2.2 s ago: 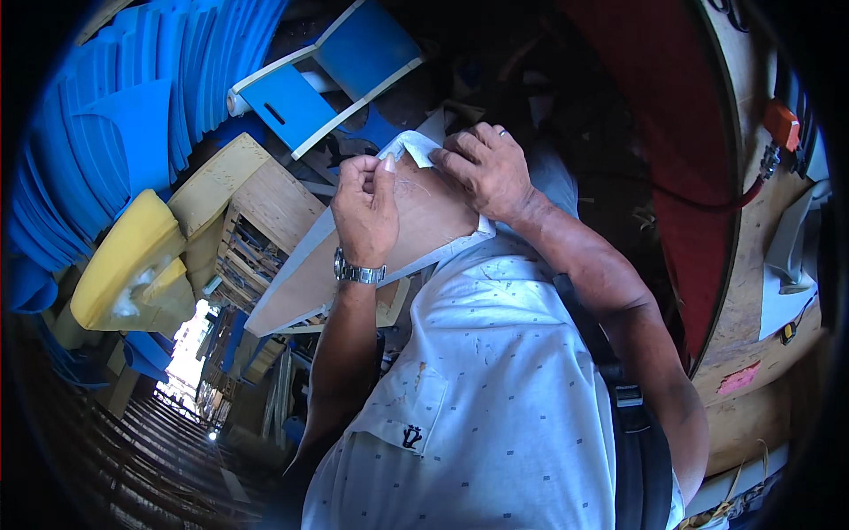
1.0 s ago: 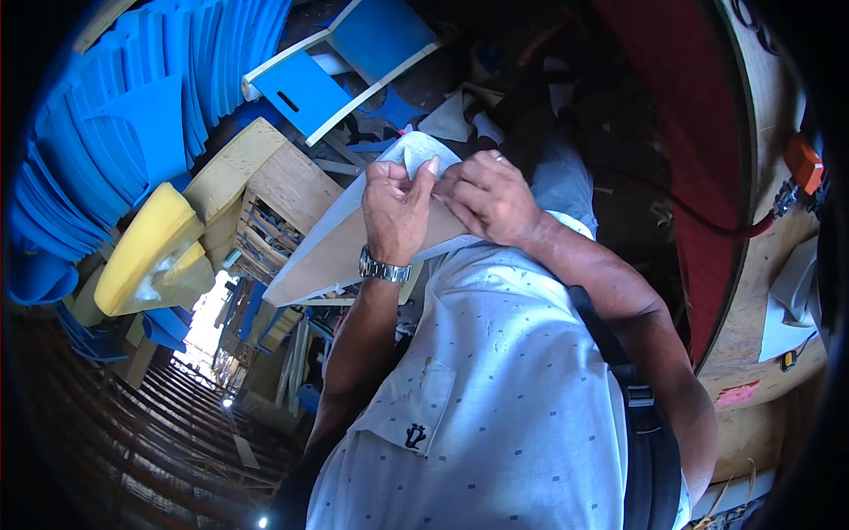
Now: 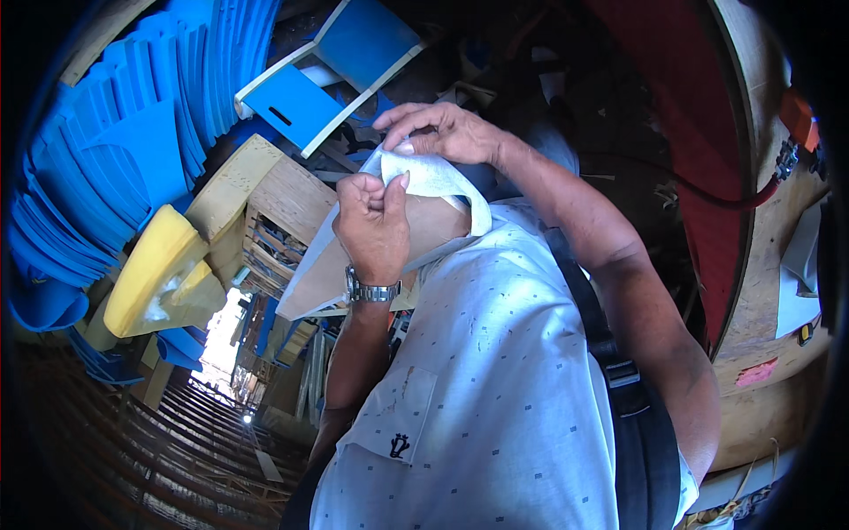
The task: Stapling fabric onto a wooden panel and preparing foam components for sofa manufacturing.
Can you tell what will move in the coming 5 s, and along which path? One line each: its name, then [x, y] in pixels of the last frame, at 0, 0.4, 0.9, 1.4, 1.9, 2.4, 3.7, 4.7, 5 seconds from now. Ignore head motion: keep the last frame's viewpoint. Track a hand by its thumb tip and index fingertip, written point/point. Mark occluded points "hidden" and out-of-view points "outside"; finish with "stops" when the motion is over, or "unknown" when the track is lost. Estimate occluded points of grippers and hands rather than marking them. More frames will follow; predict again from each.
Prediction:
fabric-covered wooden panel: [411, 228] [407, 234] [386, 235] [385, 219] [370, 226] [377, 225] [282, 249] [282, 251] [279, 256]
orange pneumatic staple gun: hidden hidden hidden hidden hidden hidden [483, 162] [462, 161] [449, 171]
left hand: [402, 180]/[380, 184] [397, 183]/[373, 187] [371, 178]/[369, 179] [367, 170]/[364, 173] [361, 176]/[355, 181] [367, 165]/[364, 158] [320, 172]/[315, 173] [315, 176]/[311, 175] [307, 180]/[307, 182]
right hand: [402, 151]/[385, 149] [386, 166]/[374, 169] [368, 159]/[364, 163] [374, 137]/[366, 140] [353, 159]/[352, 146] [679, 84]/[687, 42] [374, 237]/[382, 202] [383, 242]/[374, 217] [346, 248]/[353, 232]

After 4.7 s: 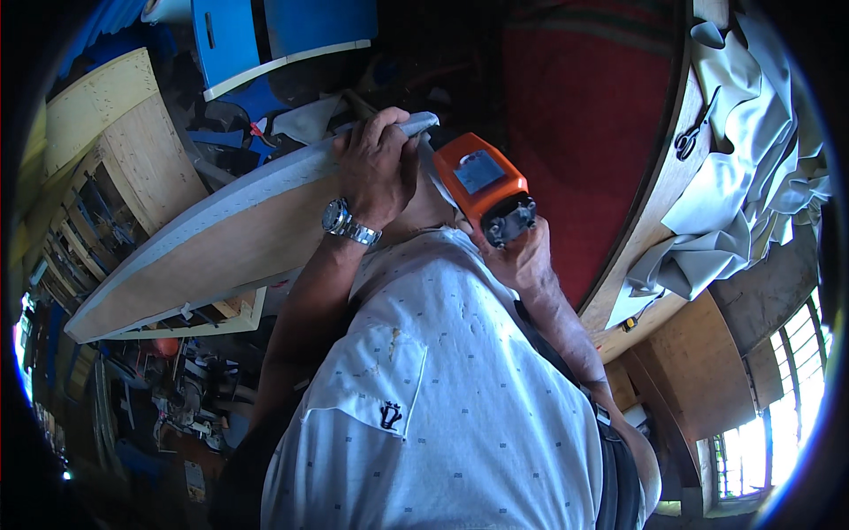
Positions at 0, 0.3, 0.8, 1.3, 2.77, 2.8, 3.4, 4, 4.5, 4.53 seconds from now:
fabric-covered wooden panel: [263, 232] [254, 240] [237, 245] [239, 260] [433, 293] [435, 291] [468, 288] [463, 283] [455, 282] [454, 281]
orange pneumatic staple gun: [483, 188] [485, 194] [457, 179] [455, 186] [658, 205] [658, 208] [628, 230] stops
left hand: [414, 146]/[405, 142] [419, 147]/[397, 147] [372, 145]/[368, 122] [368, 146]/[372, 124] [493, 260]/[469, 265] [495, 258]/[469, 263] [496, 264]/[480, 270] [503, 271]/[489, 277] [486, 269]/[474, 267] [485, 269]/[473, 266]
right hand: [483, 244]/[482, 219] [470, 244]/[479, 228] [442, 237]/[451, 208] [461, 244]/[463, 216] [658, 244]/[683, 244] [659, 244]/[683, 244] [527, 210]/[508, 185] [504, 249]/[473, 219] [499, 273]/[481, 236] [496, 274]/[481, 236]

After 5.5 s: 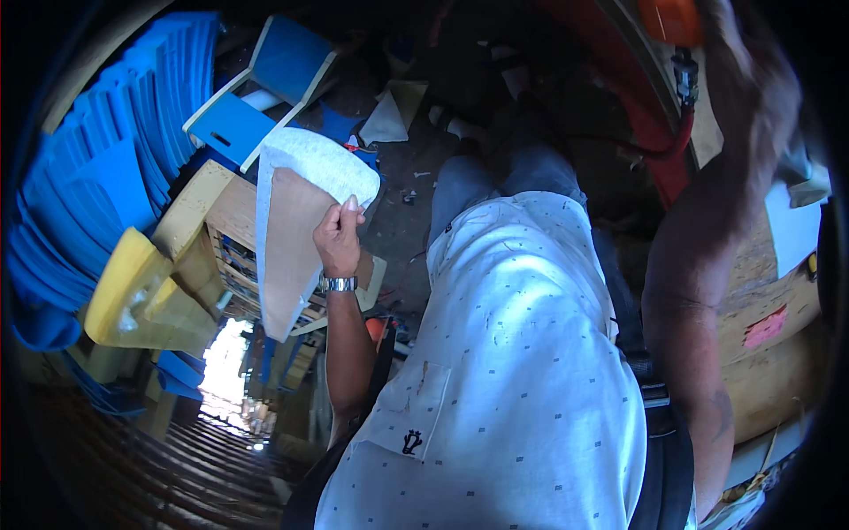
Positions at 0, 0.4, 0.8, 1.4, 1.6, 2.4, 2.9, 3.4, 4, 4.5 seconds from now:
fabric-covered wooden panel: [297, 223] [261, 282] [266, 286] [275, 264] [275, 265] [273, 264] [272, 270] [276, 272] [259, 291] [258, 274]
orange pneumatic staple gun: [670, 16] hidden outside [337, 109] [340, 110] [336, 115] [342, 121] [341, 129] [322, 93] hidden
left hand: [350, 201]/[358, 207] [314, 221]/[320, 225] [307, 233]/[309, 237] [314, 224]/[312, 225] [314, 226]/[313, 226] [313, 225]/[310, 224] [316, 230]/[309, 227] [320, 231]/[312, 226] [274, 251]/[286, 234] [263, 242]/[264, 236]

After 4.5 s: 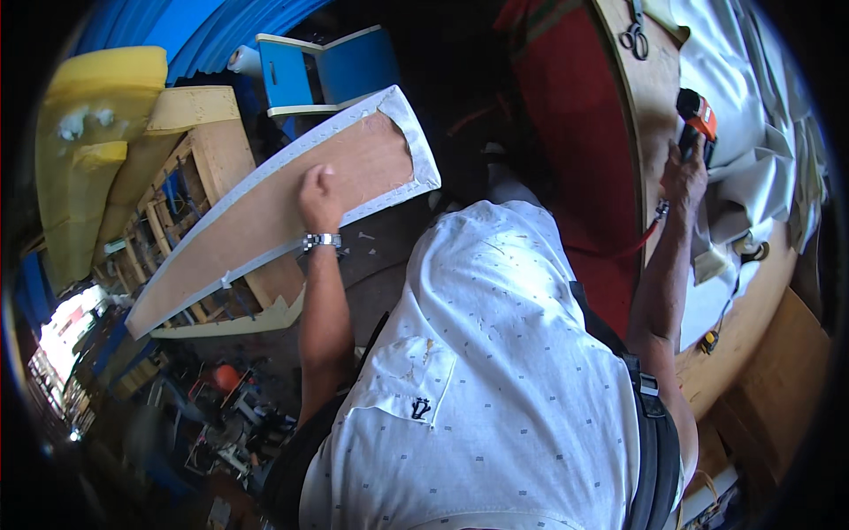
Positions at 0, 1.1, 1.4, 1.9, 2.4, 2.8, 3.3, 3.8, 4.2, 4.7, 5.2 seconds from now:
fabric-covered wooden panel: [285, 199] [411, 122] [407, 117] [397, 109] [405, 123] [403, 121] [397, 127] [411, 125] [348, 154] [288, 187] [267, 212]
orange pneumatic staple gun: [695, 126] hidden hidden hidden hidden hidden hidden hidden [682, 100] [684, 103] [500, 94]
left hand: [329, 169]/[324, 168] [414, 115]/[407, 129] [406, 114]/[402, 130] [395, 103]/[391, 115] [399, 104]/[395, 124] [392, 105]/[387, 126] [417, 138]/[408, 146] [427, 136]/[414, 142] [422, 135]/[410, 144] [409, 133]/[401, 138] [386, 139]/[355, 144]
right hand: [672, 141]/[697, 136] [448, 168]/[440, 143] [426, 142]/[421, 117] [418, 110]/[408, 90] [442, 95]/[409, 99] [431, 148]/[421, 112] [468, 112]/[432, 101] [444, 135]/[428, 114] [629, 132]/[643, 121] [665, 117]/[681, 127] [562, 119]/[535, 95]

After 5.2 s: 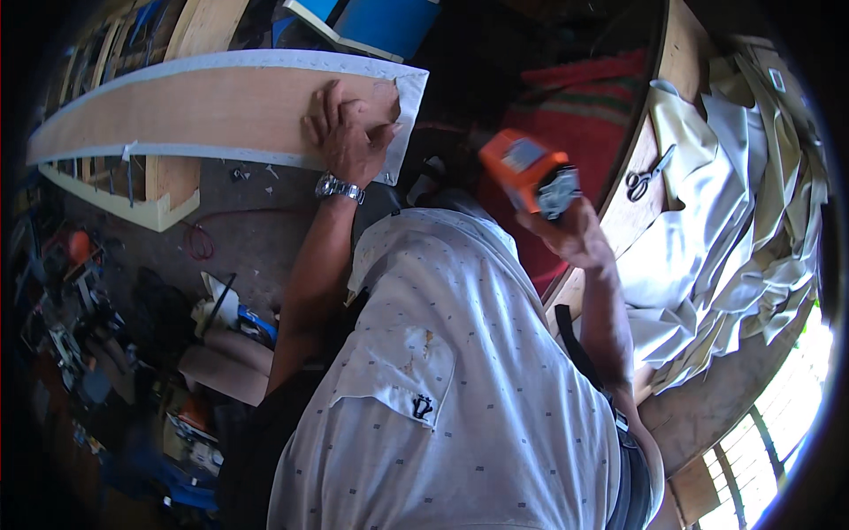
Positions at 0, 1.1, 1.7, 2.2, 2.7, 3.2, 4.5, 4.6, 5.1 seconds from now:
fabric-covered wooden panel: [225, 113] [252, 119] [253, 124] [252, 125] [253, 119] [250, 124] [332, 110] [346, 108] [387, 106]
orange pneumatic staple gun: [531, 172] [446, 147] [443, 150] [443, 151] [446, 156] [433, 182] [553, 178] [551, 174] [541, 155]
left hand: [394, 125]/[362, 107] [401, 155]/[377, 140] [394, 151]/[380, 144] [388, 153]/[376, 147] [380, 152]/[352, 132] [373, 151]/[345, 134] [435, 127]/[425, 125] [441, 129]/[428, 124] [434, 129]/[420, 128]
right hand: [554, 223]/[554, 193] [453, 176]/[459, 158] [451, 179]/[449, 156] [451, 182]/[453, 163] [457, 184]/[460, 162] [447, 207]/[449, 184] [534, 200]/[540, 185] [533, 196]/[538, 180] [525, 174]/[524, 163]

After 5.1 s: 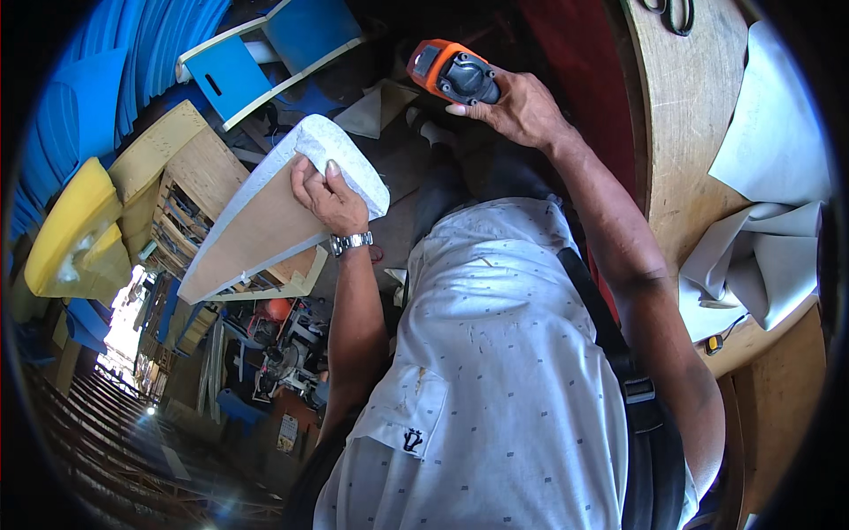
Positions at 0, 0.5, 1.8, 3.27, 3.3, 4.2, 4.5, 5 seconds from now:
fabric-covered wooden panel: [272, 215] [252, 233] [244, 244] [234, 243] stops
orange pneumatic staple gun: [451, 73] [416, 139] [414, 199] [351, 169] [353, 169] [344, 155] [356, 155] [327, 138]
left hand: [331, 165]/[328, 170] [327, 164]/[319, 169] [308, 150]/[304, 161] [296, 153]/[295, 156] [295, 154]/[295, 155] [291, 145]/[294, 151] stops
right hand: [454, 117]/[470, 78] [441, 166]/[425, 124] [446, 207]/[430, 169] [387, 177]/[365, 146] [391, 175]/[370, 143] [379, 170]/[360, 132] [394, 175]/[376, 137] [349, 170]/[343, 121]

